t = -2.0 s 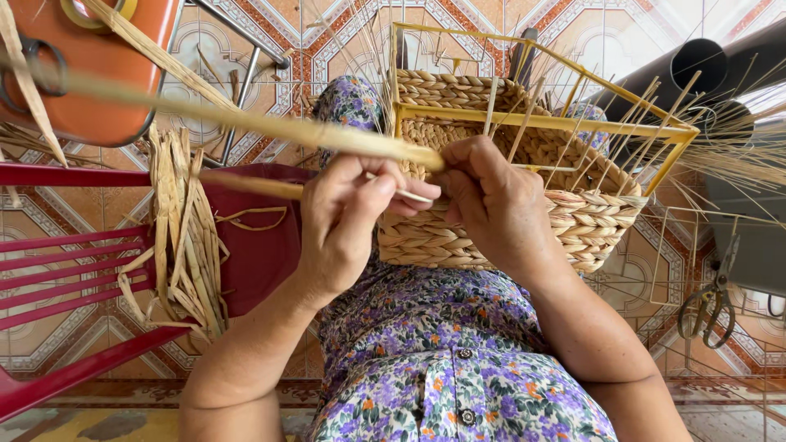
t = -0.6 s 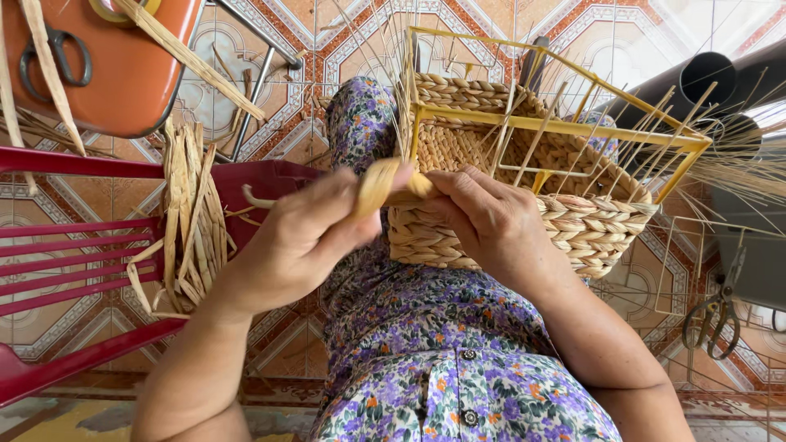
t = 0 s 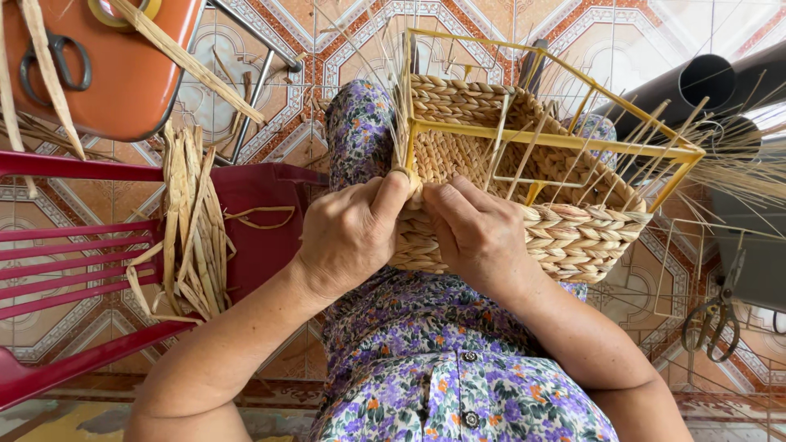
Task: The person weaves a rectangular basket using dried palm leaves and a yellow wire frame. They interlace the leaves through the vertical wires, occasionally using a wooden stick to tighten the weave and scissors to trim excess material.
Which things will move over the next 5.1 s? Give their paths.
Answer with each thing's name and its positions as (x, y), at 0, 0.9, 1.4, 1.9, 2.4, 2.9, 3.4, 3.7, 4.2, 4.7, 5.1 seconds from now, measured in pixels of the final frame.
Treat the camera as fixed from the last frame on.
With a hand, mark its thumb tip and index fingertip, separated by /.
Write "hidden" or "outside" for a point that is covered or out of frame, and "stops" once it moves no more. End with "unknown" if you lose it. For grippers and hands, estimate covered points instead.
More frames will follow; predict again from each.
woven basket with yellow wire frame: (528, 166) (529, 168) (522, 166) (514, 168) (516, 170) (532, 166) (533, 168) (532, 165) (535, 143) (453, 125) (447, 145)
dried palm leaf strand: (411, 187) (335, 80) (263, 111) (460, 136) (314, 178) (272, 174) (326, 170) (373, 172) (404, 129) (496, 183) (502, 173)
dried palm leaf strand: (311, 241) (372, 281) (355, 275) (374, 251) (374, 251) (375, 257) (386, 208) (386, 193) (388, 166) (480, 221) (488, 212)
left hand: (399, 190)/(401, 191) (392, 231)/(389, 220) (392, 164)/(412, 150) (331, 172)/(349, 151) (252, 158)/(248, 160) (272, 219)/(288, 212) (400, 223)/(389, 188) (397, 191)/(389, 177) (349, 123)/(366, 111) (309, 96)/(308, 72) (319, 151)/(310, 127)
right hand: (431, 203)/(429, 197) (431, 183)/(437, 168) (394, 210)/(403, 187) (583, 196)/(567, 185) (656, 206)/(645, 200) (432, 190)/(430, 175) (437, 194)/(431, 180) (425, 193)/(423, 179) (482, 148)/(490, 147) (646, 145)/(660, 145) (603, 143)/(597, 138)

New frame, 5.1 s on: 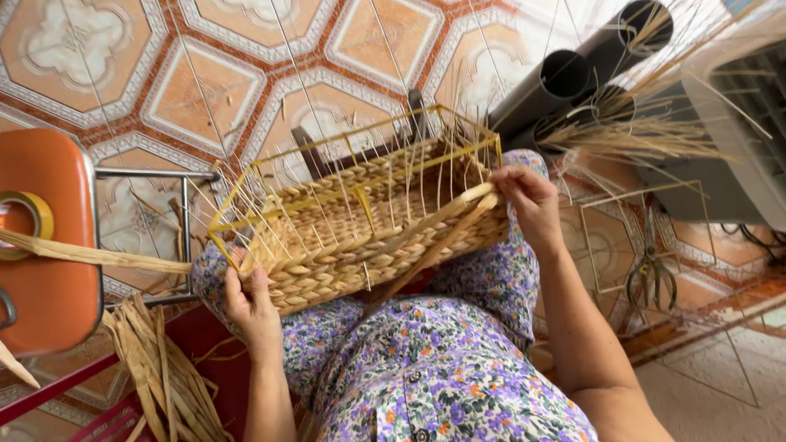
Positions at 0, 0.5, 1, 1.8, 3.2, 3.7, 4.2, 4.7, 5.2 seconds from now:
woven basket with yellow wire frame: (366, 221) (358, 211) (351, 210) (353, 209) stops
dried palm leaf strand: (424, 225) (417, 221) (414, 198) (387, 223) (354, 221) (439, 201) (451, 151) (415, 208) (347, 240)
dried palm leaf strand: (430, 255) (432, 245) hidden hidden (431, 237) (428, 237) (426, 236) (424, 236) hidden
left hand: (256, 269)/(240, 250) (365, 285)/(374, 277) (470, 184)/(470, 170) (461, 233)/(453, 195) (411, 217)/(411, 200) (419, 215)/(423, 199) (447, 186)/(445, 168) (409, 217)/(406, 202) (418, 223)/(428, 197)
right hand: (495, 170)/(489, 168) (489, 191)/(484, 174) (492, 174)/(491, 171) (482, 171)/(483, 165) (460, 191)/(460, 186) (464, 187)/(460, 178) (464, 183)/(464, 176) (450, 198)/(447, 190) (456, 177)/(458, 174)

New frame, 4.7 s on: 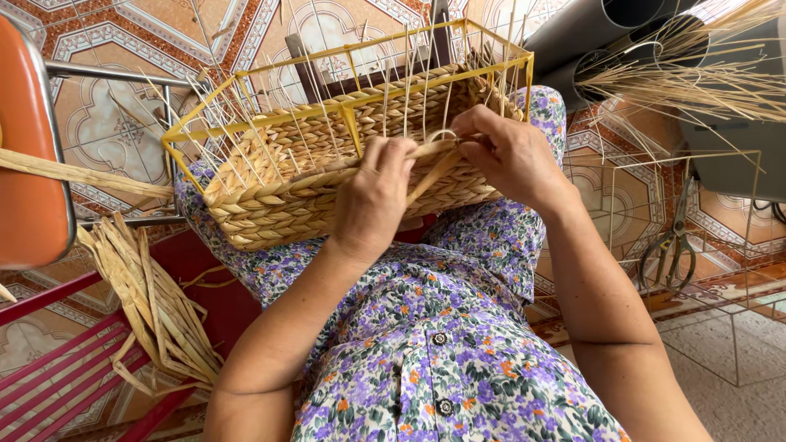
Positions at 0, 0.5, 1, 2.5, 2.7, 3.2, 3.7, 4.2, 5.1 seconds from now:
dried palm leaf strand: (424, 150) (343, 179) (388, 94) (401, 155) (396, 168) (413, 154) (437, 112) (403, 153) (358, 123)
dried palm leaf strand: (430, 180) hidden hidden (416, 212) (417, 214) hidden hidden hidden hidden
left hand: (415, 160)/(414, 142) (425, 167)/(440, 138) (446, 147)/(441, 132) (397, 157)/(391, 160) (361, 182)/(359, 173) (396, 173)/(396, 156) (429, 141)/(439, 121) (400, 162)/(389, 135) (419, 171)/(396, 159)
right hand: (465, 142)/(462, 132) (475, 118)/(479, 114) (458, 128)/(462, 125) (452, 132)/(454, 132) (450, 125)/(454, 123) (435, 149)/(432, 135) (449, 135)/(449, 127) (437, 148)/(424, 144) (419, 141)/(421, 133)

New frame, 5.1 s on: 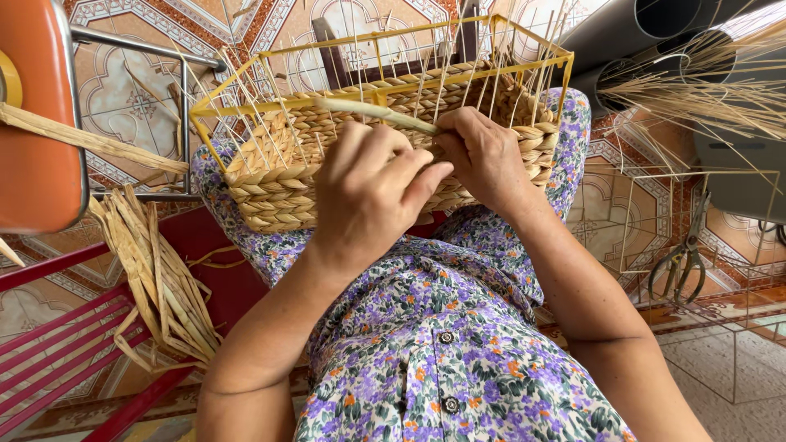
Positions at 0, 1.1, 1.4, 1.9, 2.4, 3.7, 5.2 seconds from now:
woven basket with yellow wire frame: (383, 130) (388, 131) (390, 131) (392, 128) (399, 127) (431, 117) (367, 131)
dried palm leaf strand: (378, 113) (351, 168) (407, 152) (443, 99) (396, 155) (445, 138) (352, 165)
dried palm leaf strand: hidden hidden hidden hidden (408, 205) (450, 176) (357, 211)
left hand: (442, 164)/(420, 150) (422, 194)/(413, 140) (394, 160)/(388, 157) (429, 132)/(428, 125) (398, 162)/(380, 146) (138, 250)/(133, 253) (295, 198)/(295, 173)
right hand: (440, 135)/(443, 127) (444, 128)/(447, 119) (423, 155)/(420, 139) (440, 134)/(440, 126) (432, 147)/(424, 140) (563, 112)/(555, 112) (431, 169)/(433, 169)

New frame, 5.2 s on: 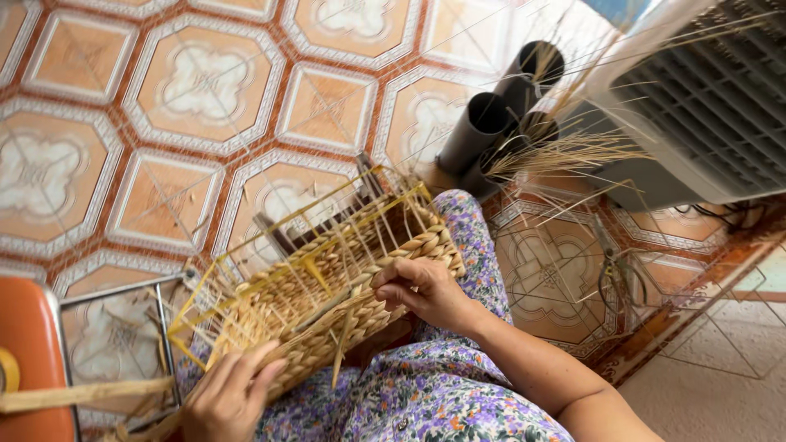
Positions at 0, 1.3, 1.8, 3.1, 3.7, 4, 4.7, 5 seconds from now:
woven basket with yellow wire frame: (319, 282) (338, 272) (339, 272) (340, 268) (344, 266) stops
dried palm leaf strand: (322, 312) (370, 279) hidden (334, 253) (338, 294) (314, 300) (318, 297) (312, 300)
dried palm leaf strand: (340, 350) (380, 303) (384, 331) hidden hidden hidden hidden hidden
long dried palm leaf strip: hidden (259, 397) (274, 377) (281, 385) (285, 390) (321, 351) (367, 327) (296, 394)
left hand: (278, 364)/(271, 342) (366, 286)/(359, 284) (374, 289)/(362, 281) (363, 295)/(351, 288) (330, 280)/(327, 270) (267, 333)/(266, 330) (351, 336)/(325, 321) (322, 301)/(297, 290)
right hand: (381, 290)/(383, 289) (376, 268)/(379, 263) (391, 294)/(393, 286) (361, 268)/(362, 258) (358, 272)/(354, 270) (376, 262)/(361, 252) (370, 269)/(366, 266) (371, 267)/(368, 263)

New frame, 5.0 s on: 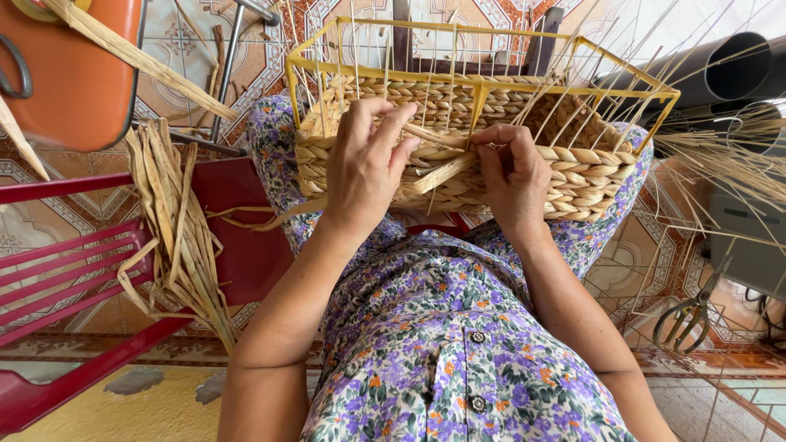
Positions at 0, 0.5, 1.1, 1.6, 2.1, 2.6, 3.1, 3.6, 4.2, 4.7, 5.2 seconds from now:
long dried palm leaf strip: (319, 205) (395, 195) (404, 183) (404, 183) (404, 183) (419, 204) (423, 193) (428, 196) (306, 206) (293, 214) (377, 195)
long dried palm leaf strip: hidden hidden (177, 204) (257, 159) (310, 195) (315, 185) (308, 176) (307, 179) (299, 187) (330, 62) (375, 53)
left hand: (417, 143)/(406, 113) (378, 168)/(378, 154) (192, 193)/(171, 190) (231, 190)/(225, 177) (448, 224)/(448, 193) (449, 148)/(443, 137) (447, 139)/(438, 136) (457, 149)/(445, 148) (429, 147)/(429, 140) (440, 181)/(424, 149) (432, 139)/(438, 143)
right hand: (483, 145)/(487, 138) (520, 149)/(519, 137) (601, 148)/(597, 149) (529, 179)/(523, 171) (463, 212)/(468, 206) (460, 186)/(454, 164) (474, 142)/(478, 133) (479, 143)/(481, 136) (472, 149)/(470, 128) (447, 146)/(454, 133) (460, 142)/(464, 125)

